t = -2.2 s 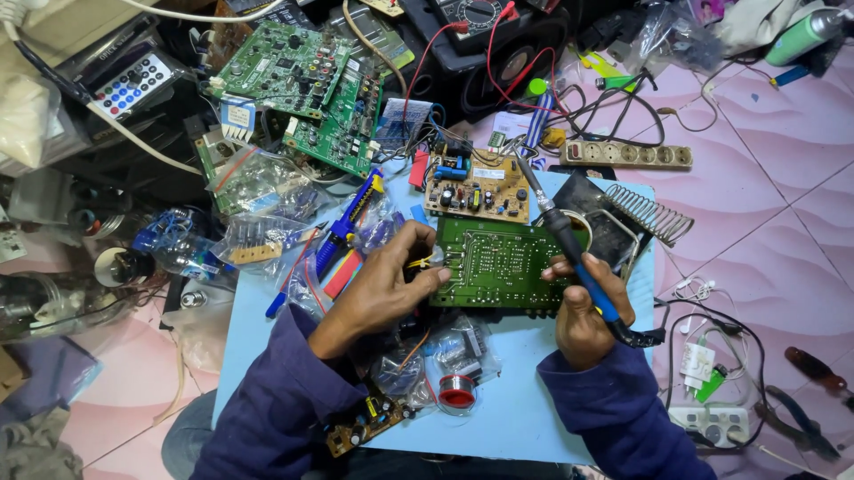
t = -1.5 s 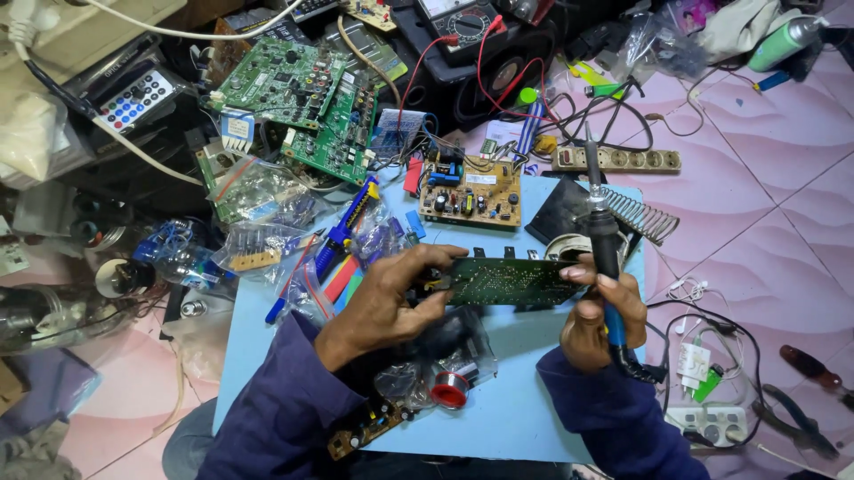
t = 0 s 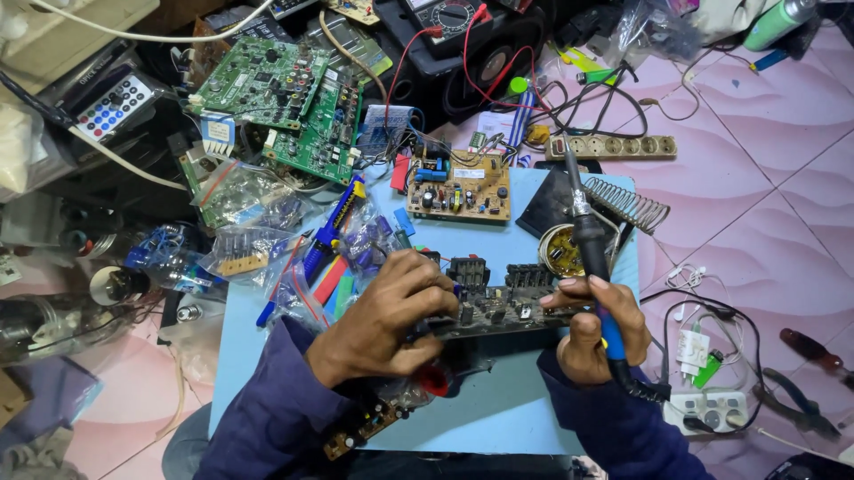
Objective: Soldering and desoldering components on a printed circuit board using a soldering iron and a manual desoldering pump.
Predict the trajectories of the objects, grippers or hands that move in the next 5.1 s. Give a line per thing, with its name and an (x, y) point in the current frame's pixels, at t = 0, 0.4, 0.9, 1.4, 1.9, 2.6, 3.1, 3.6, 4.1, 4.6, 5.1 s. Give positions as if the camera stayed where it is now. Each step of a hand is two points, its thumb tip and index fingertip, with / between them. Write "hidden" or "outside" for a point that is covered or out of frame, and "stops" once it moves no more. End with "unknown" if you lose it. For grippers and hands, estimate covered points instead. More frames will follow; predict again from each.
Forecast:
green circuit board with soldered underside: (504, 307) (499, 301) (485, 273) (478, 271) stops
blue and black soldering iron: (594, 260) (606, 252) (582, 255) (553, 238) (557, 231) (554, 237) (549, 243) (541, 246) stops
blue and yellow desoldering pump: (330, 232) (330, 232) (330, 232) (330, 232) (330, 232) (325, 239) (287, 159) (313, 175) (299, 186) (292, 185) (281, 177)
left hand: (443, 324)/(452, 314) (438, 285)/(435, 283) (423, 249)/(415, 270) (428, 239)/(426, 249) (348, 206)/(357, 201) (323, 269)/(306, 255) (330, 175)/(320, 153) (299, 165)/(342, 164) (239, 176)/(340, 208) (295, 177)/(327, 202) (292, 158)/(317, 187)
right hand: (588, 321)/(597, 285) (595, 326)/(607, 286) (586, 318)/(591, 282) (571, 280)/(569, 252) (572, 264)/(572, 236) (577, 264)/(583, 248) (589, 266)/(582, 251) (587, 269)/(576, 251) (586, 265)/(571, 250) stops

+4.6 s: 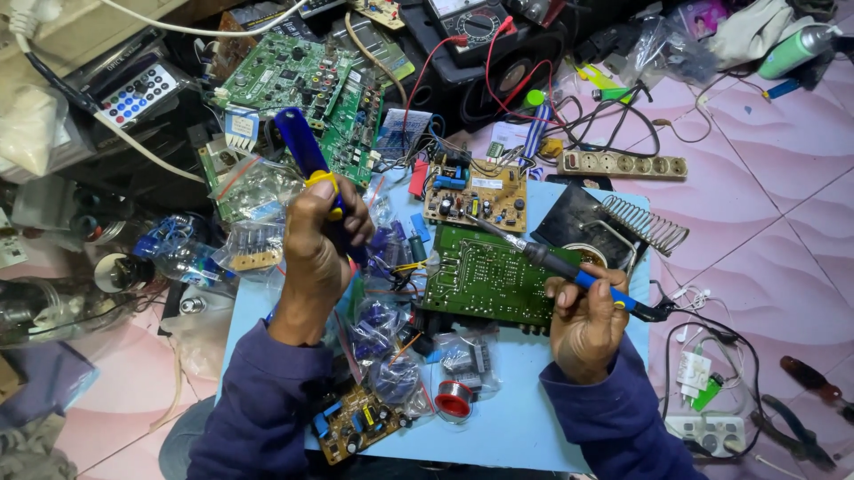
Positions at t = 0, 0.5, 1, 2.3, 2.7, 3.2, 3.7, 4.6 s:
blue and yellow desoldering pump: (326, 189) (314, 180) (325, 177) (355, 212) (300, 196) (395, 234) (422, 238) (439, 257)
left hand: (323, 180)/(351, 206) (320, 160)/(341, 190) (363, 170)/(351, 174) (391, 219)/(378, 208) (369, 203)/(343, 187) (398, 272)/(394, 247) (428, 259)/(426, 249) (439, 270)/(438, 252)
right hand: (604, 283)/(587, 267) (604, 280)/(587, 264) (602, 278)/(586, 263) (615, 275)/(593, 277) (609, 274)/(591, 276) (592, 270)/(590, 272) (598, 267)/(587, 274) (597, 266)/(588, 273)

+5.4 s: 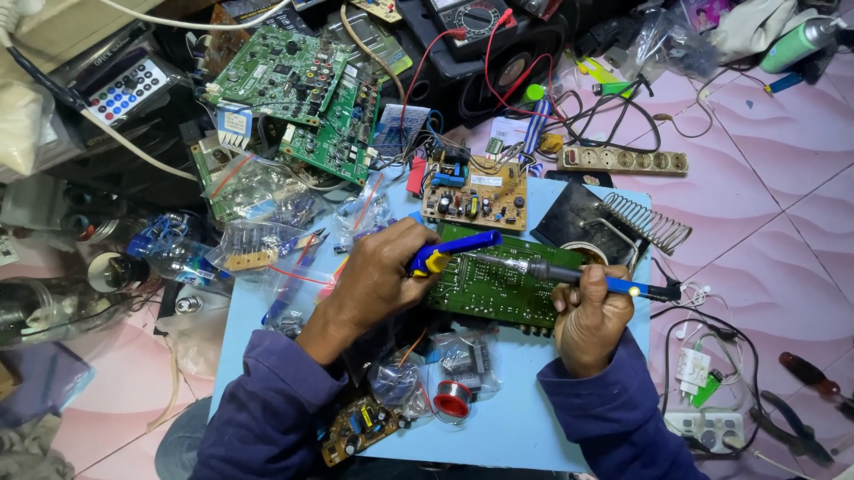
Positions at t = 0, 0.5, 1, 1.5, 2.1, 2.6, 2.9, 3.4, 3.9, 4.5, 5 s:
blue and yellow desoldering pump: (439, 257) (439, 257) (439, 257) (441, 259) (443, 261) (443, 261) (445, 262) (445, 265) (446, 265) (445, 265) (424, 240)
left hand: (438, 266)/(438, 247) (441, 266)/(438, 247) (444, 267)/(439, 247) (442, 269)/(440, 249) (444, 265)/(440, 251) (443, 265)/(440, 251) (443, 266)/(442, 251) (441, 267)/(444, 251) (439, 268)/(445, 252) (438, 268)/(445, 252) (429, 238)/(428, 227)

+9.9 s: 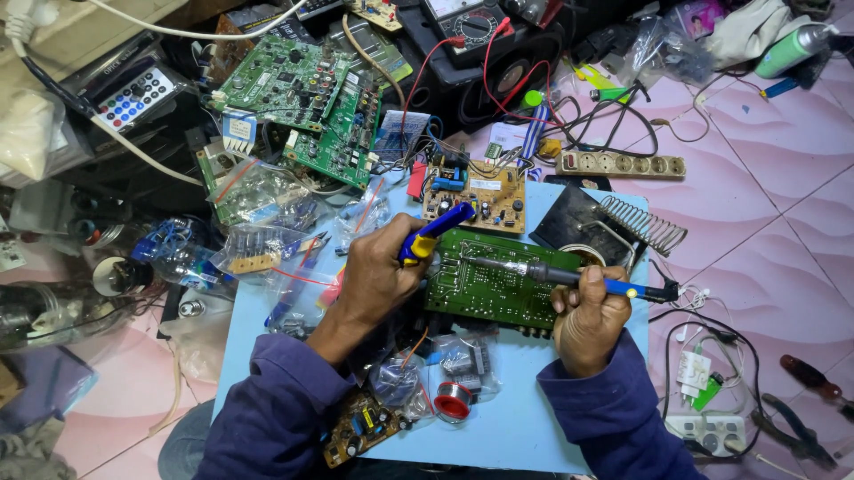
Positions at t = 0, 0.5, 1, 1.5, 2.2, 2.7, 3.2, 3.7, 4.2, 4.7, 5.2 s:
blue and yellow desoldering pump: (424, 240) (414, 233) (376, 212) (321, 211) (295, 215) (311, 215) (360, 220) (376, 231) (386, 240) (405, 264) (398, 264)
left hand: (430, 247)/(426, 236) (423, 234)/(418, 229) (406, 214)/(381, 208) (358, 202)/(331, 194) (338, 208)/(322, 196) (322, 218)/(331, 200) (387, 227)/(382, 211) (412, 240)/(405, 222) (422, 244)/(416, 228) (447, 273)/(429, 252) (445, 268)/(429, 251)

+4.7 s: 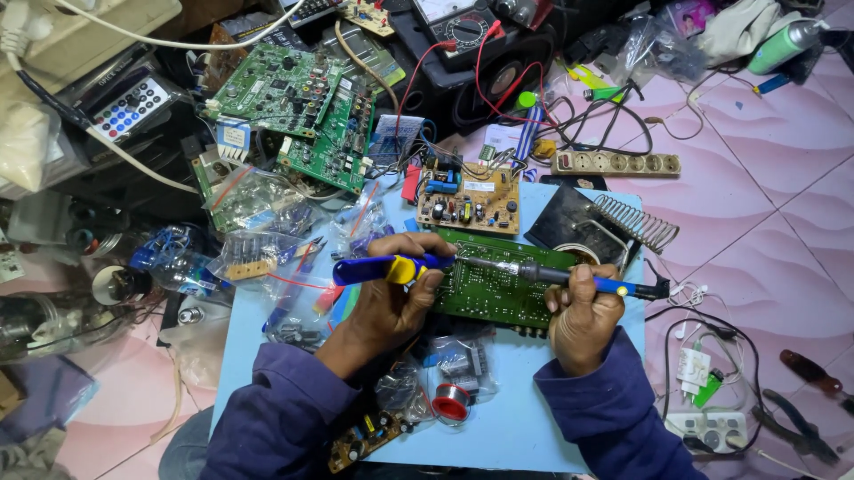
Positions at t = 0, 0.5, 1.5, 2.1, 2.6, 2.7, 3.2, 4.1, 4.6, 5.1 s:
blue and yellow desoldering pump: (398, 268) (391, 268) (280, 219) (285, 217) (285, 215) (288, 215) (298, 222) (298, 223) (300, 222) (362, 229)
left hand: (440, 276)/(422, 255) (437, 270)/(421, 254) (267, 228)/(318, 222) (309, 217)/(315, 212) (315, 212)/(314, 208) (327, 210)/(314, 206) (336, 213)/(324, 210) (333, 214)/(325, 211) (332, 216)/(331, 210) (393, 234)/(388, 225)

